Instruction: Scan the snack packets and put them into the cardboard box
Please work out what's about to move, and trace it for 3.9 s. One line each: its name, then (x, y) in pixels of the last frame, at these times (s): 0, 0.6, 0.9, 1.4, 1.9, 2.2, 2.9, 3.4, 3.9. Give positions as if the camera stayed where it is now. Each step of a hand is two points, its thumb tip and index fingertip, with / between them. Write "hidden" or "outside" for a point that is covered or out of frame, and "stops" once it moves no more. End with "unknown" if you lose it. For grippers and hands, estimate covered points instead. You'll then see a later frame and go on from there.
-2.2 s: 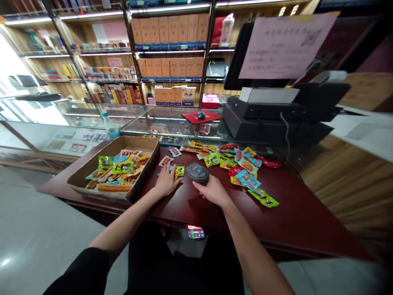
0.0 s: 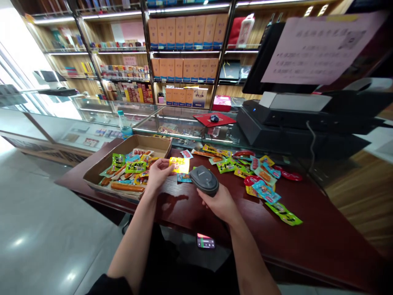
gray handheld barcode scanner: (204, 179) (206, 181) (212, 181) (217, 183) (216, 185) (210, 188) (212, 187) (211, 183) (223, 184)
yellow snack packet: (180, 165) (180, 166) (160, 170) (122, 177) (122, 177) (122, 177) (122, 177) hidden hidden
blue snack packet: (184, 178) (184, 178) (184, 178) (190, 176) (185, 182) (191, 174) (192, 172) (127, 152) (122, 172)
left hand: (176, 165)/(172, 163) (177, 165)/(172, 163) (143, 160)/(130, 153) (187, 178)/(190, 171) (188, 180)/(184, 176) (190, 172)/(184, 170) (190, 169)/(184, 168) (134, 153)/(125, 149) (187, 163)/(186, 159)
right hand: (198, 190)/(198, 184) (200, 191)/(201, 186) (206, 190)/(208, 190) (213, 192)/(213, 186) (212, 194)/(213, 188) (209, 197)/(208, 189) (210, 197)/(209, 191) (210, 193)/(210, 189) (221, 194)/(220, 190)

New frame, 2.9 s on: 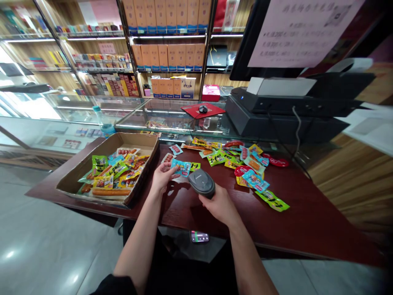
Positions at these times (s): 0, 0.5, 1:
gray handheld barcode scanner: (202, 183) (201, 178) (213, 178)
blue snack packet: (181, 168) (104, 154) (101, 177)
left hand: (179, 166)/(173, 165) (112, 155)/(101, 152) (175, 160)/(174, 156)
right hand: (200, 194)/(199, 186) (200, 189)/(200, 185) (211, 189)/(211, 185)

